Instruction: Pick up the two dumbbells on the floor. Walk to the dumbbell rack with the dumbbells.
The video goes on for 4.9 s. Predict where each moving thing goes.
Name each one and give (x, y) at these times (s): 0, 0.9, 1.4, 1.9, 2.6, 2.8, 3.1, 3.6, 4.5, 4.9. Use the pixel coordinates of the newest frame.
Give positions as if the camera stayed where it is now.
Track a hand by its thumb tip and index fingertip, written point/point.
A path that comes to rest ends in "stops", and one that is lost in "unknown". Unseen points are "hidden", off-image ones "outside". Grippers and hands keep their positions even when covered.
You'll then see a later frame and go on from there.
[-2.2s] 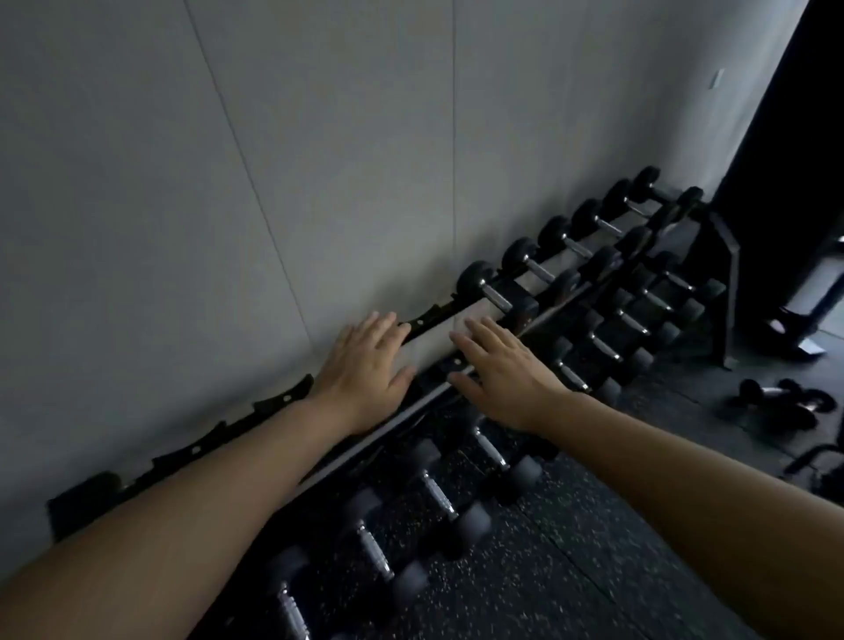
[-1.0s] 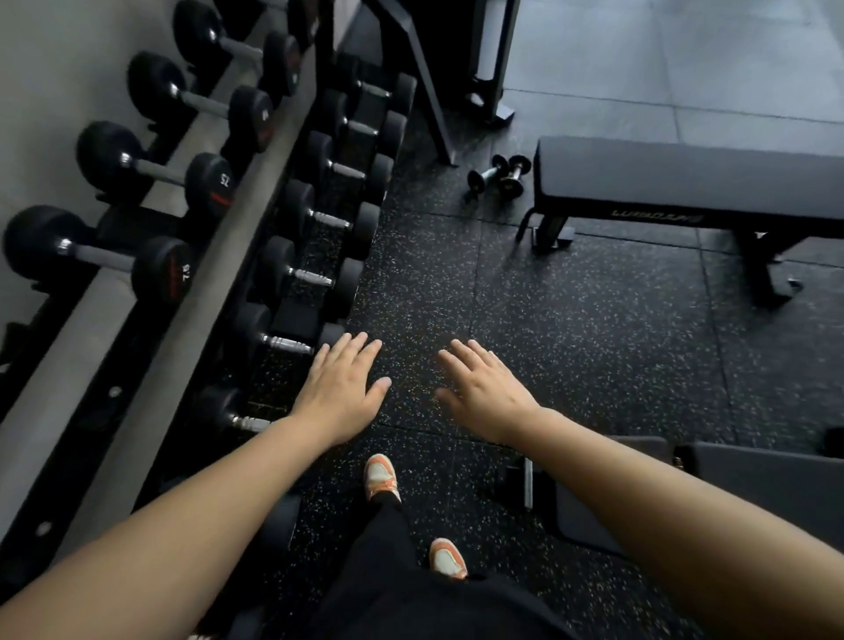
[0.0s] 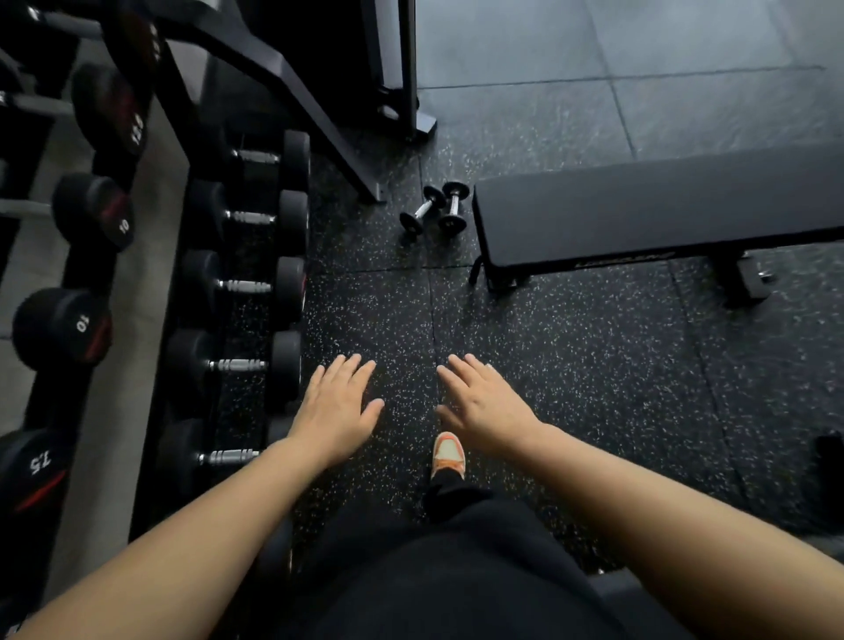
small black dumbbell: (422, 211) (422, 211) (422, 211) (422, 211) (426, 215) (425, 216) (419, 208) (421, 146) (455, 74) (474, 138)
small black dumbbell: (454, 209) (454, 209) (454, 209) (454, 209) (454, 211) (454, 213) (456, 211) (473, 157) (479, 147) (438, 222)
left hand: (378, 395)/(366, 355) (384, 172)/(381, 155) (413, 136)/(410, 127) (431, 172)/(429, 167) (434, 204)/(429, 210) (433, 204)/(429, 211) (428, 194)/(422, 202) (436, 131)/(428, 140) (477, 71)/(466, 77) (492, 144)/(491, 151)
right hand: (438, 404)/(443, 363) (423, 178)/(434, 165) (442, 133)/(449, 128) (453, 168)/(460, 170) (450, 201)/(457, 202) (451, 202)/(457, 203) (452, 200)/(458, 201) (468, 140)/(473, 147) (497, 120)/(495, 138) (470, 208)/(458, 233)

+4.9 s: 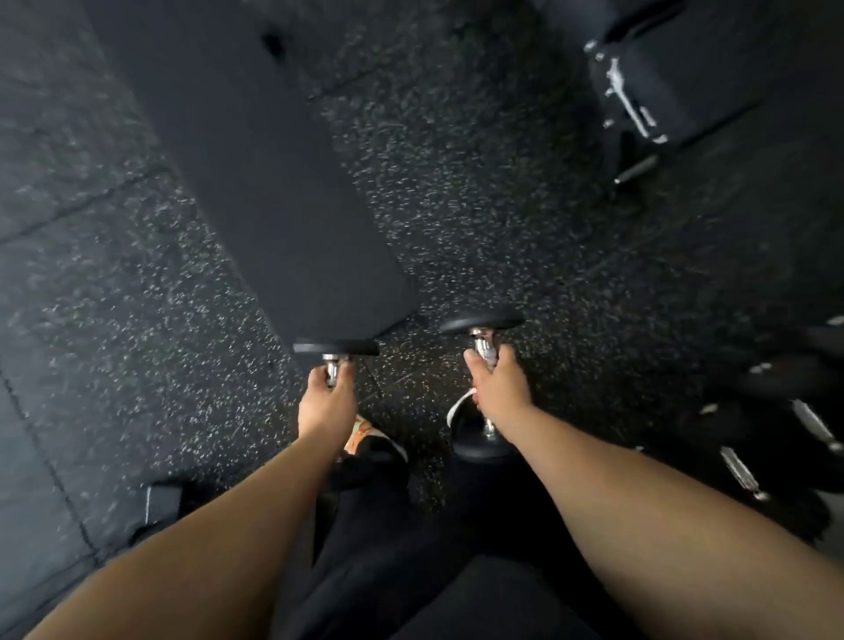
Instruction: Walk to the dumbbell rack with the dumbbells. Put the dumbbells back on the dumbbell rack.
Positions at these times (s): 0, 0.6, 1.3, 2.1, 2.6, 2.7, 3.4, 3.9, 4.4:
small black dumbbell: (332, 396) (645, 227) outside outside outside outside outside outside outside
small black dumbbell: (485, 384) (756, 296) outside outside outside outside outside outside outside
left hand: (347, 362)/(332, 364) (708, 182)/(664, 196) outside outside outside outside outside outside outside
right hand: (467, 348)/(488, 352) (774, 249)/(757, 268) outside outside outside outside outside outside outside

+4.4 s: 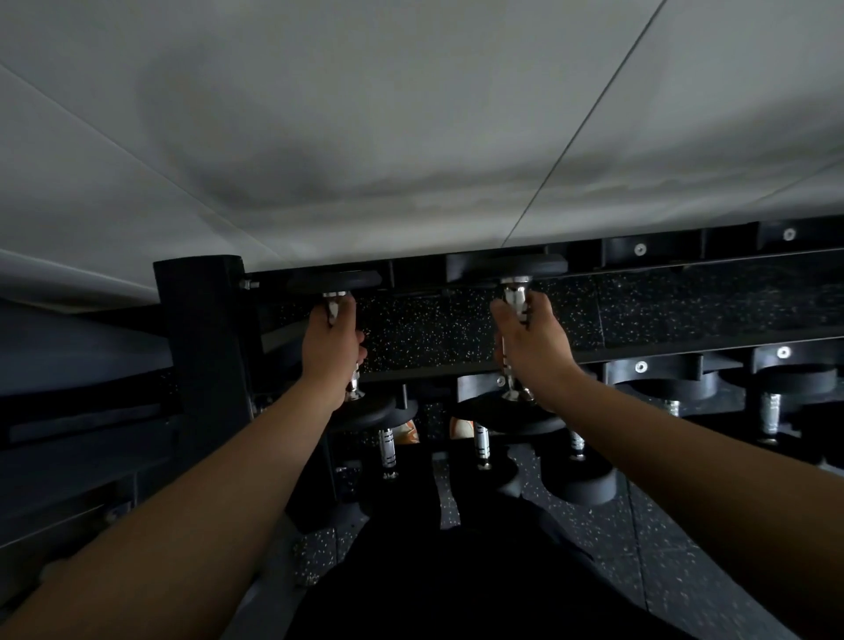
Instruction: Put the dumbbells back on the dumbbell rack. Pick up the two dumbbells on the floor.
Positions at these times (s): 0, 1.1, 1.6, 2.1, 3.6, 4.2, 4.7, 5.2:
left hand: (349, 296)/(352, 306) (346, 315)/(338, 324) (311, 389)/(303, 375) outside outside (201, 606)/(187, 600) (229, 558)/(215, 557) (222, 553)/(228, 559)
right hand: (496, 301)/(504, 306) (472, 315)/(513, 294) (448, 371)/(488, 322) (309, 587)/(334, 492) outside (223, 577)/(221, 546) (244, 509)/(241, 483) (239, 503)/(247, 486)

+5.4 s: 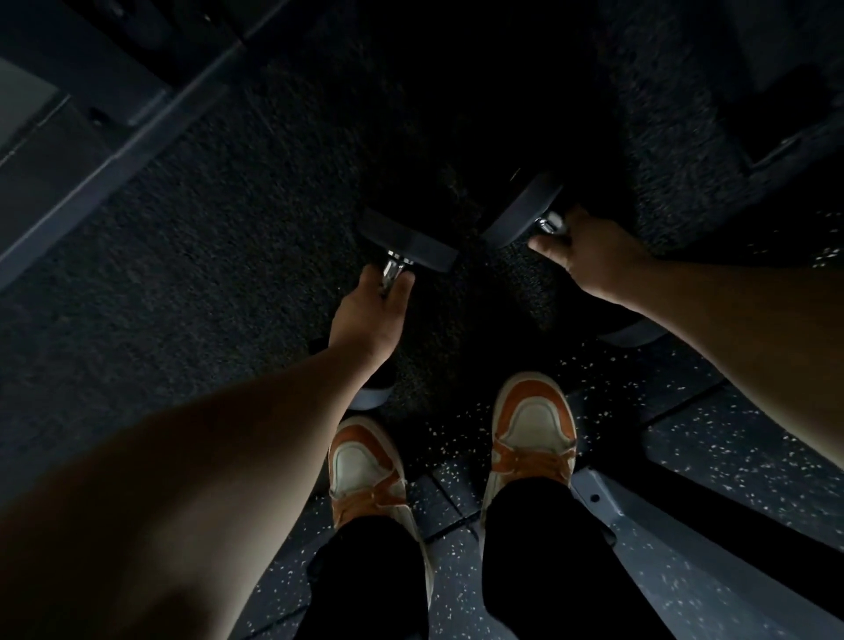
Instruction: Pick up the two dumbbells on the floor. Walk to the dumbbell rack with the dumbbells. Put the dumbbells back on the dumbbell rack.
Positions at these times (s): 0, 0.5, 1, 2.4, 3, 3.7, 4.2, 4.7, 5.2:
thicker black dumbbell: (380, 309) (386, 336) (428, 556) hidden hidden hidden hidden hidden hidden
thicker black dumbbell: (578, 257) (597, 327) outside hidden hidden hidden hidden hidden hidden
left hand: (405, 271)/(390, 288) (410, 283)/(403, 299) (491, 417)/(457, 426) unknown
right hand: (531, 238)/(556, 224) (546, 285)/(569, 292) (687, 417)/(694, 423) unknown

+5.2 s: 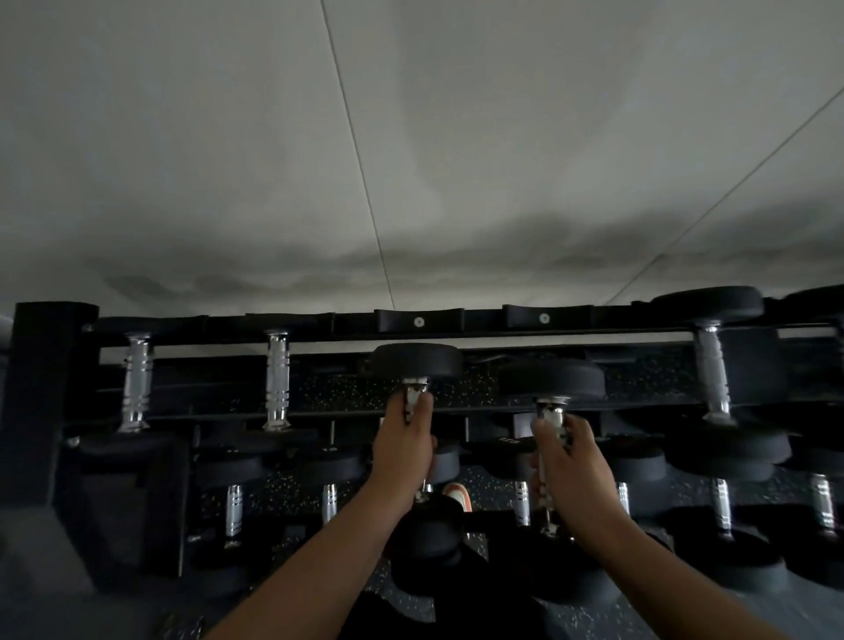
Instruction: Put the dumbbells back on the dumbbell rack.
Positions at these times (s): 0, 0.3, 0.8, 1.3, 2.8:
thicker black dumbbell: (418, 442) (427, 407) (421, 371) stops
thicker black dumbbell: (554, 468) (571, 447) (563, 416) (568, 385) (563, 379)
left hand: (426, 394)/(429, 392) (433, 363)/(434, 366) (430, 333)/(432, 335) (431, 333)/(430, 336) (430, 336)/(415, 338)
right hand: (536, 420)/(542, 424) (551, 403)/(554, 406) (544, 375)/(548, 379) (551, 345)/(560, 344) (550, 344)/(558, 345)

